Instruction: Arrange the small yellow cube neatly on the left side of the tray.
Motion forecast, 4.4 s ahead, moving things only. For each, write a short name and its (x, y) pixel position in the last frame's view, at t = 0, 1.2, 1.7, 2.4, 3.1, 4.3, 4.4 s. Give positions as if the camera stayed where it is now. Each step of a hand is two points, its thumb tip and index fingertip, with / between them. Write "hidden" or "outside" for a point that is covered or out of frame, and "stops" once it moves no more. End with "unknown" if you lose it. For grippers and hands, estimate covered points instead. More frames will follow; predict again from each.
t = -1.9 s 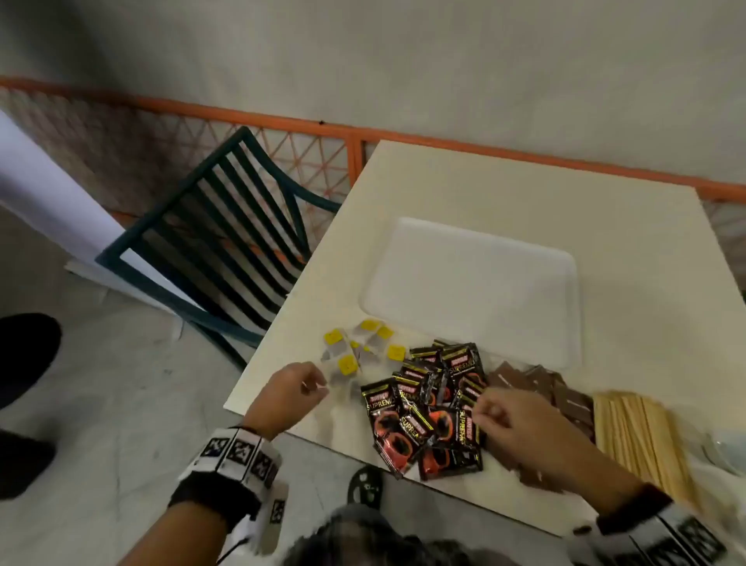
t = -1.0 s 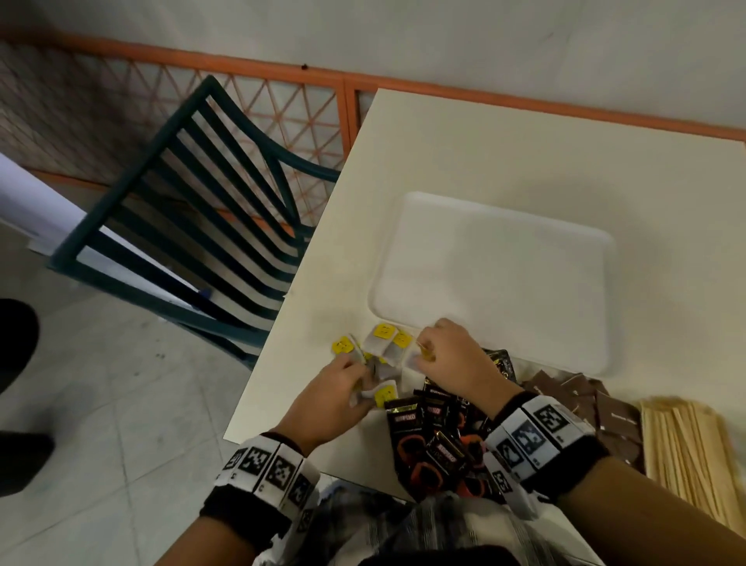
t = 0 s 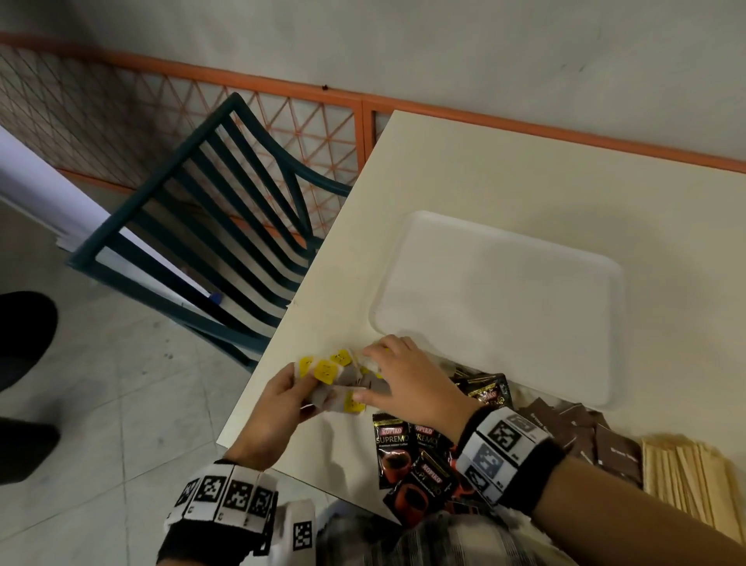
bunch of yellow-tagged tea bags: (333, 380) (346, 350) (389, 364) (437, 371) (390, 296) (355, 276) (356, 283)
yellow-tagged tea bag: hidden hidden hidden (459, 341) (435, 277) (425, 231) (425, 229)
left hand: (321, 367)/(332, 370) (313, 320)/(362, 334) (389, 343)/(399, 317) (464, 354)/(448, 332) (403, 291)/(403, 270) (367, 270)/(363, 259) (363, 283)/(362, 265)
right hand: (353, 394)/(358, 349) (353, 352)/(330, 325) (403, 386)/(389, 330) (468, 349)/(469, 345) (433, 279)/(433, 272) (441, 256)/(420, 231) (439, 253)/(418, 231)

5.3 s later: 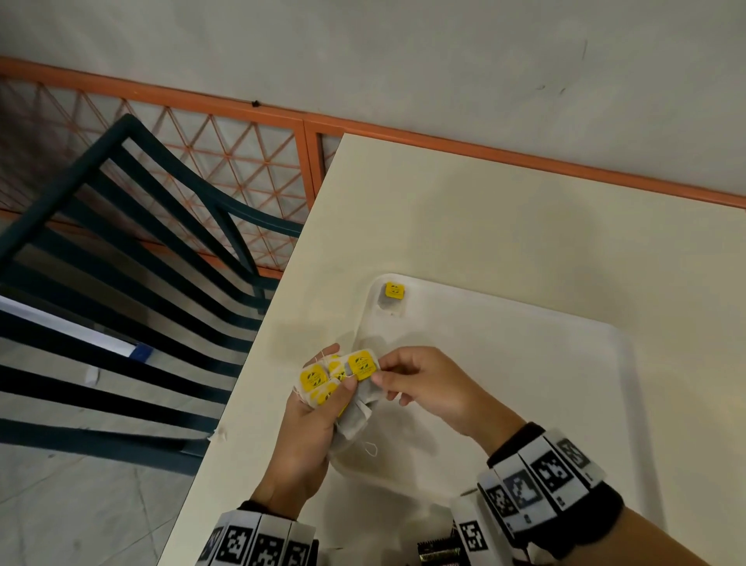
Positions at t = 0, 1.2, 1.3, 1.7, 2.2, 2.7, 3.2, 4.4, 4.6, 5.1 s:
bunch of yellow-tagged tea bags: (338, 389) (325, 409) (331, 408) (330, 412) (298, 413) (299, 409) (315, 404) (297, 407) (304, 404) (316, 403)
yellow-tagged tea bag: (365, 370) (419, 303) stops
yellow-tagged tea bag: hidden hidden hidden (350, 395) (375, 350) (378, 333) stops
left hand: (352, 384)/(346, 349) (342, 403)/(348, 383) (343, 406)/(353, 387) (343, 405)/(353, 382) (313, 405)/(319, 388) (311, 397)/(321, 383) (330, 389)/(340, 383) (313, 404)/(319, 388) (320, 400)/(329, 386) (349, 392)/(344, 385)
right hand: (374, 376)/(369, 374) (409, 303)/(425, 298) (373, 334)/(383, 337) (352, 406)/(356, 386) (382, 360)/(384, 356) (382, 336)/(397, 338) (346, 374)/(359, 389) (414, 349)/(432, 345) (412, 346)/(429, 342) (348, 398)/(354, 401)

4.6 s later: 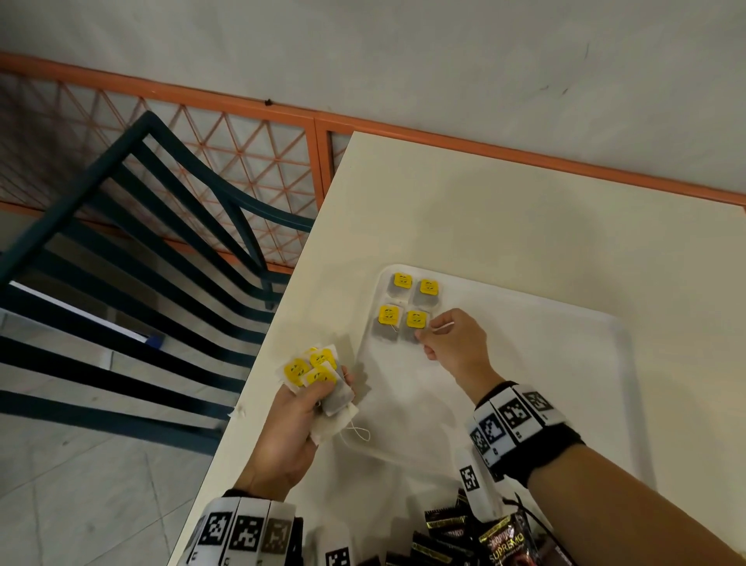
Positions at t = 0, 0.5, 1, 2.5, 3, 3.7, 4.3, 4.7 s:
bunch of yellow-tagged tea bags: (319, 383) (332, 379) (303, 392) (322, 392) (335, 391) hidden hidden hidden
yellow-tagged tea bag: hidden (352, 371) (383, 363) (375, 355) stops
yellow-tagged tea bag: hidden hidden hidden hidden (348, 378) (369, 383) stops
yellow-tagged tea bag: hidden hidden hidden (308, 380) (322, 382) (306, 394) (316, 393) (370, 397)
yellow-tagged tea bag: hidden hidden hidden (336, 436) (343, 440) (328, 450) (327, 459) (347, 469)
left hand: (333, 379)/(342, 366) (363, 369)/(357, 364) (319, 379)/(327, 375) (331, 380)/(353, 378) (345, 383)/(362, 379) (323, 398)/(332, 390) (320, 396)/(336, 397) (358, 408)/(370, 409)
right hand: (419, 333)/(435, 328) (361, 377)/(365, 380) (383, 375)/(392, 375) (414, 369)/(421, 367) (401, 356)/(417, 347) (370, 399)/(375, 390) (370, 389)/(387, 380) (371, 395)/(371, 392)

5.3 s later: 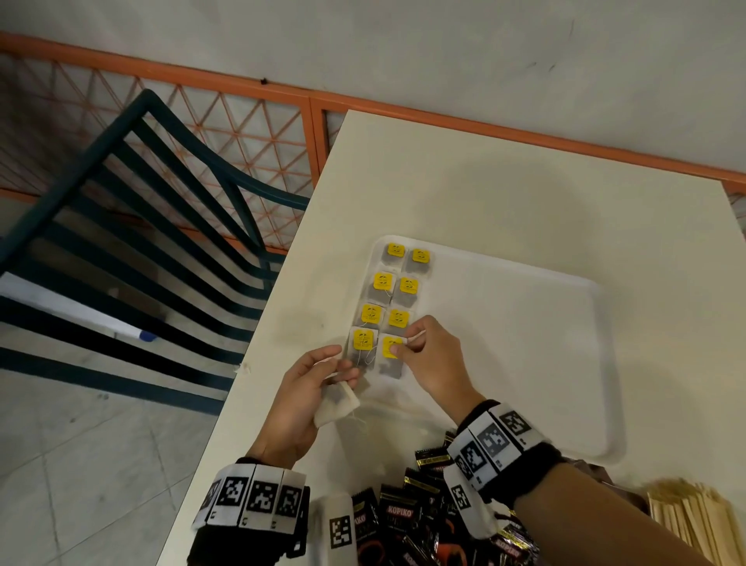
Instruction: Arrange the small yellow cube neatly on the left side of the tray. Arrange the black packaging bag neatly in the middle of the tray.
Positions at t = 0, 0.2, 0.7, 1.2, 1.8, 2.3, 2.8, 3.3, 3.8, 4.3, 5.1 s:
yellow-tagged tea bag: (337, 403) (344, 388) (373, 368) (355, 381) (376, 371) stops
bunch of black coffee sachets: (400, 516) (400, 516) (400, 516) (400, 516) (400, 516) (400, 516) (395, 527) (403, 521) (421, 499) (357, 491) (343, 520)
small bunch of black coffee sachets: hidden hidden hidden hidden hidden hidden hidden outside outside outside (441, 466)
left hand: (337, 360)/(343, 348) (340, 353)/(344, 333) (378, 371)/(372, 356) (367, 382)/(357, 369) (300, 414)/(306, 406) (383, 551)/(356, 469) outside/(369, 476) (393, 517)/(395, 487) (418, 489)/(406, 449) (353, 494)/(319, 442) (345, 509)/(348, 481)
right hand: (394, 343)/(407, 335) (385, 333)/(396, 337) (372, 359)/(382, 358) (377, 381)/(354, 370) (382, 368)/(391, 362) (412, 434)/(411, 422) outside/(413, 492) (409, 505)/(381, 476) (412, 479)/(396, 433) outside/(455, 529) (446, 474)/(440, 407)

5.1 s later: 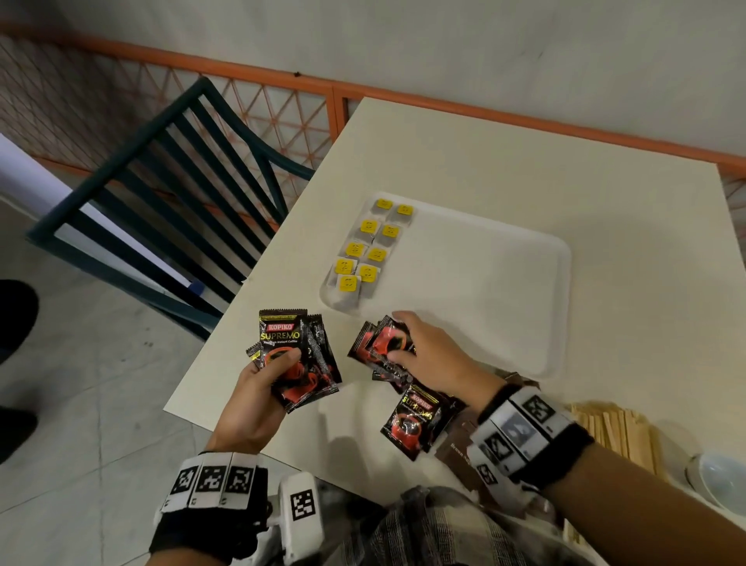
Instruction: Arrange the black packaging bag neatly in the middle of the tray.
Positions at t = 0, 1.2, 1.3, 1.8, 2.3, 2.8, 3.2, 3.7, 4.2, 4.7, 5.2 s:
bunch of black coffee sachets: (296, 357) (364, 320) (363, 319) (365, 312) (370, 328) (352, 276) (346, 275) (359, 285) (350, 264) (328, 264) (336, 273)
small bunch of black coffee sachets: (384, 347) (391, 301) (391, 299) hidden hidden hidden hidden hidden hidden hidden hidden
black coffee sachet: hidden hidden hidden hidden hidden (386, 268) (407, 261) (386, 274) (384, 247) (430, 204) (429, 212)
left hand: (300, 355)/(307, 342) (352, 297)/(380, 299) (353, 293)/(386, 298) (388, 304)/(398, 297) (388, 305)/(397, 290) (363, 253)/(374, 242) (354, 256)/(358, 242) (371, 259)/(373, 250) (367, 247)/(366, 231) (337, 241)/(335, 227) (346, 251)/(342, 236)
right hand: (387, 352)/(393, 309) (387, 313)/(381, 293) (389, 311)/(379, 292) (378, 317)/(392, 241) (372, 326)/(354, 264) (381, 276)/(390, 278) (411, 271)/(414, 249) (388, 268)/(379, 241) (399, 257)/(396, 250) (439, 217)/(443, 213) (438, 218)/(446, 216)

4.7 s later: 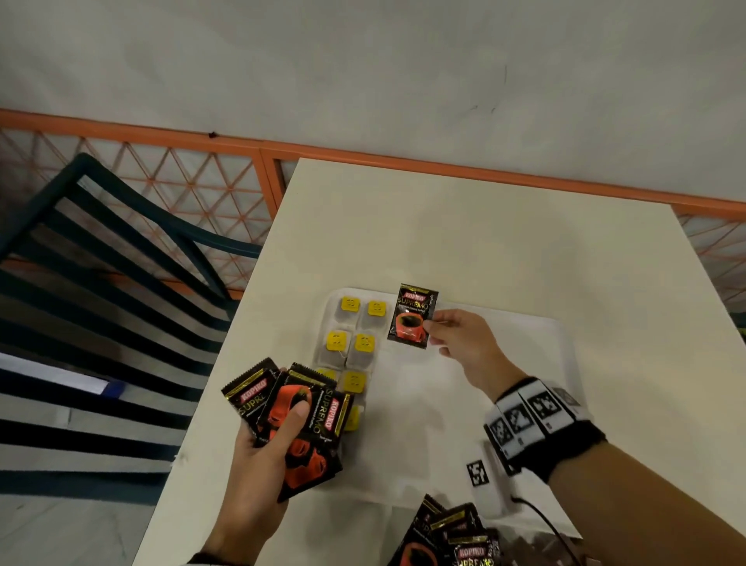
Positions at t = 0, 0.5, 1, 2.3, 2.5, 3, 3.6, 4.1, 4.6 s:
bunch of black coffee sachets: (293, 424) (306, 428) (320, 413) (329, 404) (324, 408) (325, 411) (337, 406) (333, 420) (319, 413)
black coffee sachet: (331, 415) (344, 417) (358, 406) (391, 363) (437, 323) (444, 316) stops
black coffee sachet: hidden hidden hidden (345, 381) (340, 388) (342, 390) (355, 389) (365, 403) (353, 388)
left hand: (304, 407)/(296, 379) (317, 413)/(308, 389) (336, 400)/(329, 376) (351, 392)/(342, 367) (344, 396)/(336, 374) (344, 400)/(334, 375) (358, 398)/(348, 372) (347, 401)/(342, 376) (332, 390)/(327, 365)
right hand: (424, 324)/(429, 321) (418, 315)/(426, 309) (378, 328)/(380, 340) (403, 370)/(401, 367) (446, 329)/(445, 327) (453, 318)/(456, 322) (414, 325)/(413, 329) (374, 386)/(379, 370) (364, 394)/(360, 387)

